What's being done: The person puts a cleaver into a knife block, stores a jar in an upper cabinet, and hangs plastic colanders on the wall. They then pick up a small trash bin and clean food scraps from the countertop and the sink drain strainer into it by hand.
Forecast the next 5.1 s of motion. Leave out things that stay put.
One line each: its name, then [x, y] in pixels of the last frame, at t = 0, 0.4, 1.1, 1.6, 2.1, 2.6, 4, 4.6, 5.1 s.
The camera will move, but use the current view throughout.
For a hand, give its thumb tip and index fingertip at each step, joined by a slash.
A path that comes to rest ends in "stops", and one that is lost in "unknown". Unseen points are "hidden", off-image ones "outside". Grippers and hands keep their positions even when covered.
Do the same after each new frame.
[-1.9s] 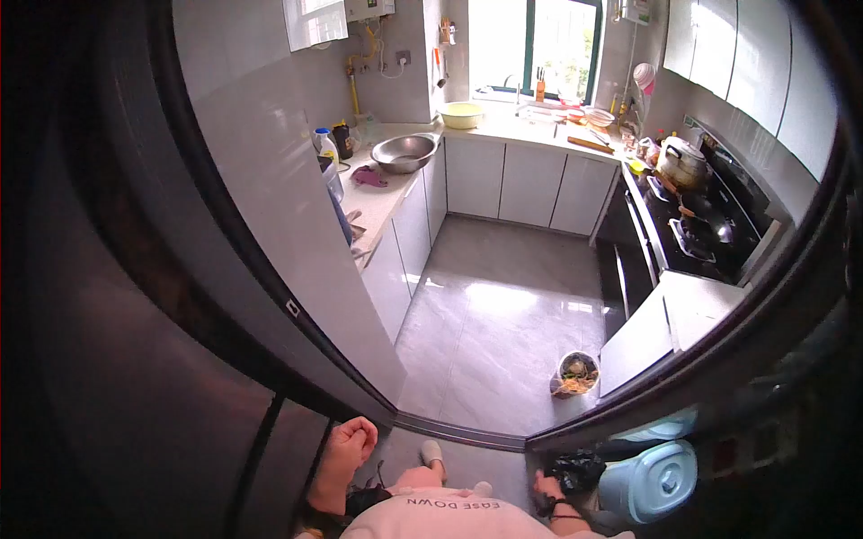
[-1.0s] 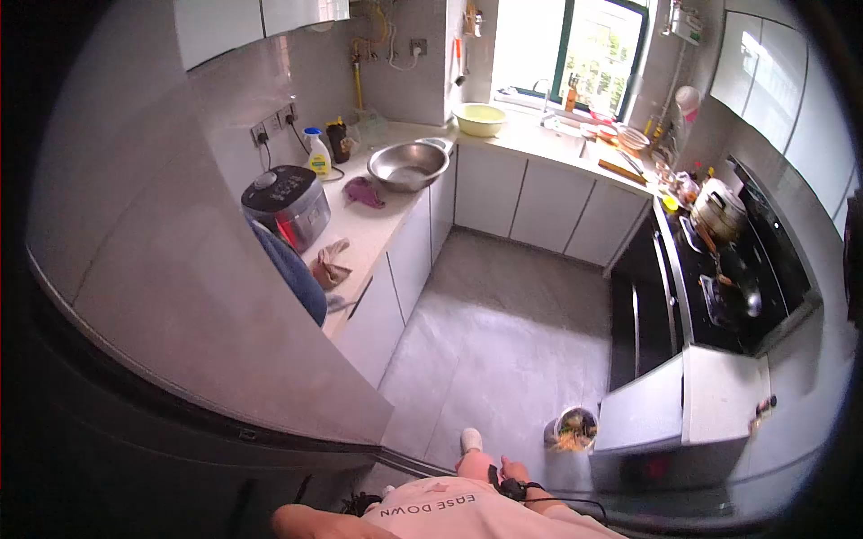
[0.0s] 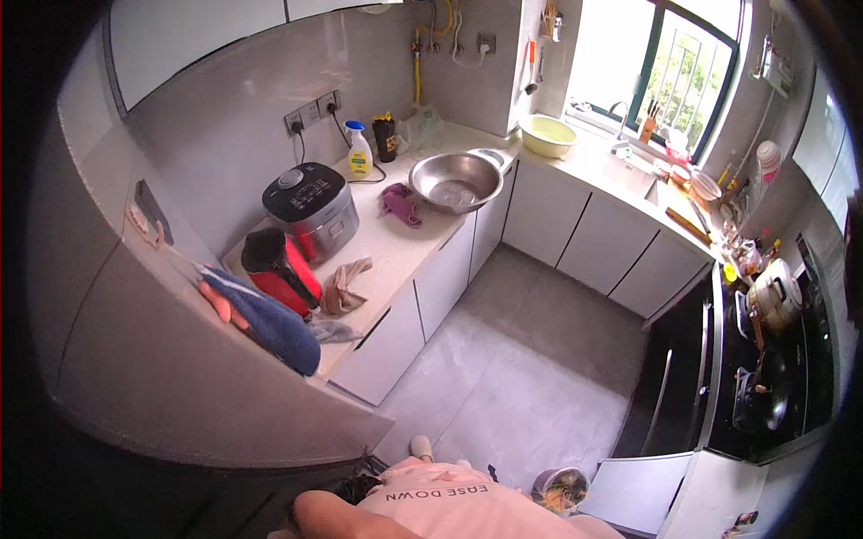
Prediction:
stainless steel basin: [456, 182] [456, 182] [456, 182] [456, 182] [456, 182] [458, 182] [438, 136] stops
left hand: outside [353, 458]/[377, 463] unknown
right hand: [517, 479]/[511, 493] [510, 407]/[502, 425] unknown

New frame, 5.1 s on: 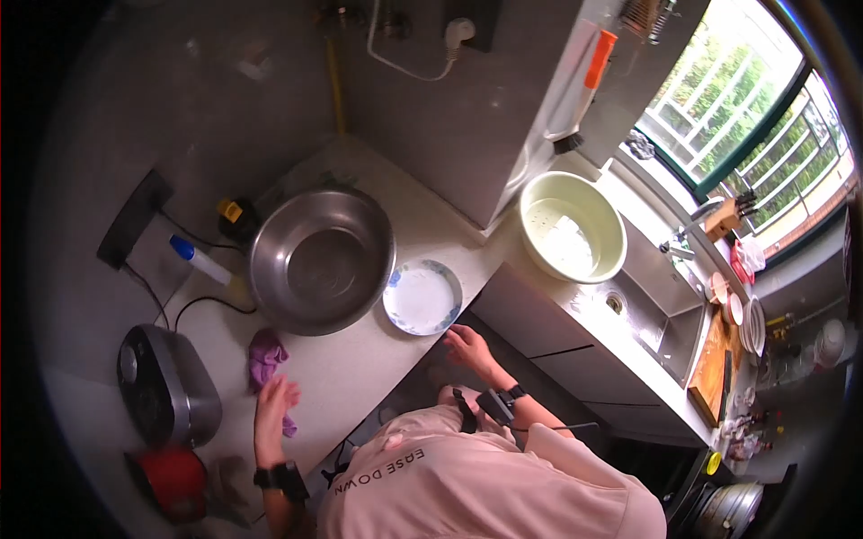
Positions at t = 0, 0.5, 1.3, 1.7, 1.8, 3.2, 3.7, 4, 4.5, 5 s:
black-handled cleaver: [725, 383] [725, 383] [725, 383] [725, 383] [725, 383] [725, 383] [725, 383] [731, 385] [741, 389] [735, 368]
left hand: [281, 379]/[286, 375] [272, 451]/[269, 440] [356, 454]/[354, 449] [679, 466]/[663, 465] [690, 463]/[674, 462] unknown
right hand: [449, 331]/[448, 330] [427, 320]/[423, 324] [489, 445]/[486, 458] [569, 464]/[562, 473] [573, 463]/[565, 474] unknown

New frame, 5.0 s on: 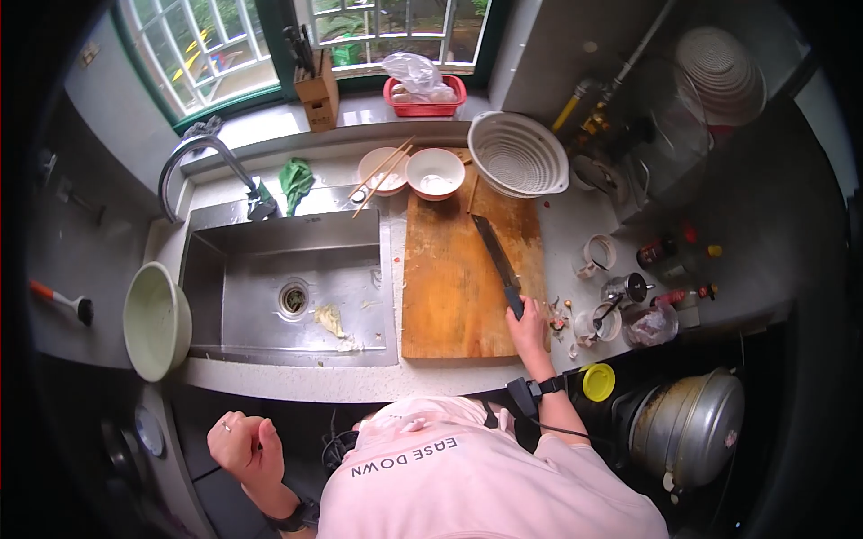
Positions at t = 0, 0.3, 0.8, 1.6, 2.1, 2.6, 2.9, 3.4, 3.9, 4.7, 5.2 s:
black-handled cleaver: [498, 260] [439, 272] [292, 303] [298, 55] [280, 37] [285, 46] hidden hidden hidden hidden hidden
left hand: [260, 415]/[260, 434] [258, 419]/[257, 439] [162, 366]/[159, 379] [150, 331]/[149, 344] [158, 321]/[156, 333] [152, 330]/[156, 350] [169, 319]/[165, 339] [218, 329]/[210, 347] [299, 353]/[292, 366] [318, 332]/[313, 341] [370, 361]/[356, 387]
right hand: [510, 310]/[521, 299] [460, 323]/[466, 308] [310, 323]/[316, 316] [352, 57]/[358, 58] outside [321, 31]/[336, 18] [428, 279]/[436, 285] [507, 379]/[519, 377] [601, 386]/[610, 397] [641, 351]/[674, 350] [651, 321]/[693, 308]

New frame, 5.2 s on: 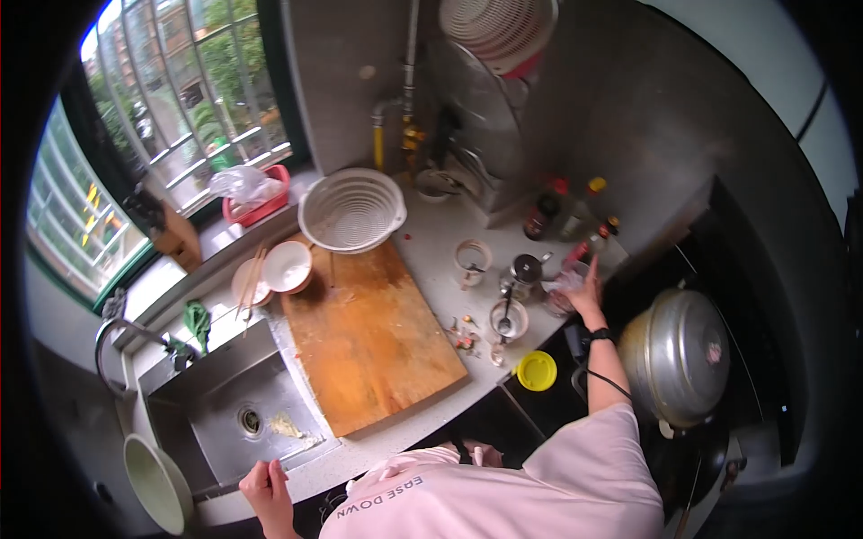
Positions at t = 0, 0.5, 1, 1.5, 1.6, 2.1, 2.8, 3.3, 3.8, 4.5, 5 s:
yellow jar lid: [535, 371] [535, 371] [535, 371] [535, 371] [535, 371] [535, 371] [535, 371] [535, 371] [537, 365] [407, 418] [337, 472]
clear plastic jar with orange label: [568, 290] [537, 330] [344, 472] [326, 477] [327, 476] [316, 475] [320, 471] [328, 462] [323, 466] [329, 461] [319, 463]
left hand: [270, 459]/[273, 482] [355, 442]/[333, 395] [323, 459]/[304, 416] [325, 497]/[308, 464] [323, 496]/[313, 471] [303, 476]/[295, 465] [321, 482]/[316, 465] [319, 477]/[313, 463] [338, 485]/[315, 452] [320, 467]/[315, 458] [335, 478]/[322, 463]
right hand: [560, 291]/[599, 254] [532, 356]/[598, 290] [344, 496]/[301, 442] [324, 492]/[283, 441] [325, 491]/[284, 440] [324, 500]/[280, 451] [317, 492]/[285, 459] [340, 460]/[332, 436] [521, 381]/[551, 349] [401, 447]/[417, 395] [344, 496]/[308, 439]

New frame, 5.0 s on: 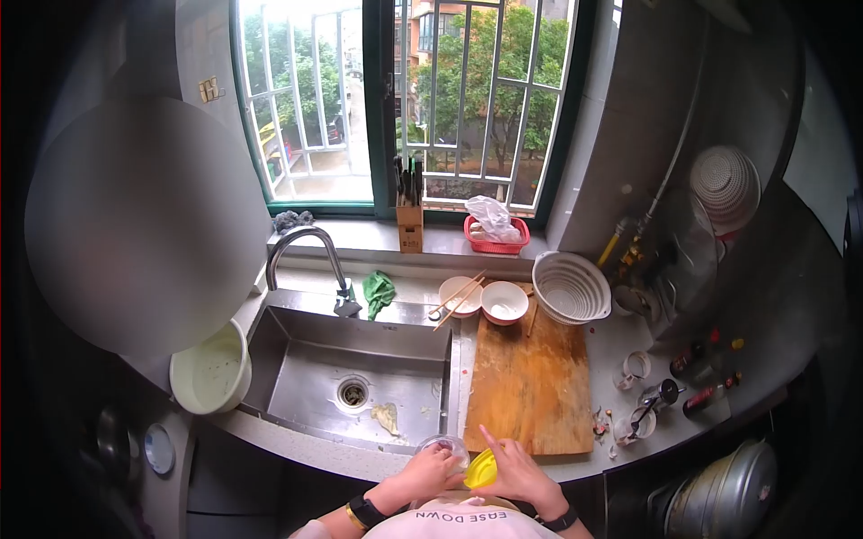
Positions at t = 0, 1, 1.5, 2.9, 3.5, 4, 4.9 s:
yellow jar lid: [481, 469] [430, 458] [435, 459] [492, 451] [481, 465] [475, 459] [566, 531]
clear plastic jar with orange label: [442, 459] [427, 465] [430, 468] [433, 451] [421, 460] [414, 453] [513, 516]
left hand: [462, 476]/[458, 459] [420, 452]/[416, 448] [423, 452]/[421, 452] [407, 477]/[392, 415] [394, 480]/[384, 419] [377, 465]/[377, 410] [479, 523]/[490, 468]
right hand: [475, 491]/[487, 430] [430, 478]/[422, 434] [436, 478]/[421, 445] [486, 479]/[491, 425] [472, 494]/[474, 434] [450, 497]/[477, 426] outside/[582, 505]

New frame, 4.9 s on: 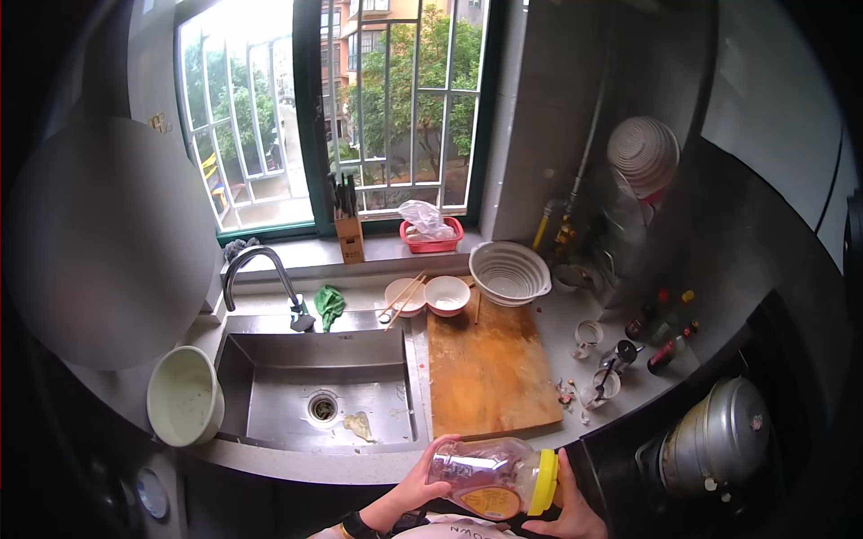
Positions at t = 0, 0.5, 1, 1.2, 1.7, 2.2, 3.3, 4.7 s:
yellow jar lid: [543, 482] [598, 505] [585, 482] [580, 468] [566, 435] [652, 438] [711, 243] hidden
clear plastic jar with orange label: [487, 477] [544, 508] [533, 481] [526, 464] [512, 431] [605, 468] [713, 306] hidden
left hand: [455, 489]/[455, 438] [512, 512]/[505, 475] [505, 485]/[497, 445] [502, 483]/[494, 423] [480, 455]/[485, 405] [565, 497]/[589, 442] [708, 338]/[703, 315] unknown
right hand: [525, 524]/[552, 455] outside/[612, 470] [570, 520]/[602, 449] [580, 488]/[578, 442] [545, 467]/[588, 406] [645, 474]/[664, 402] unknown

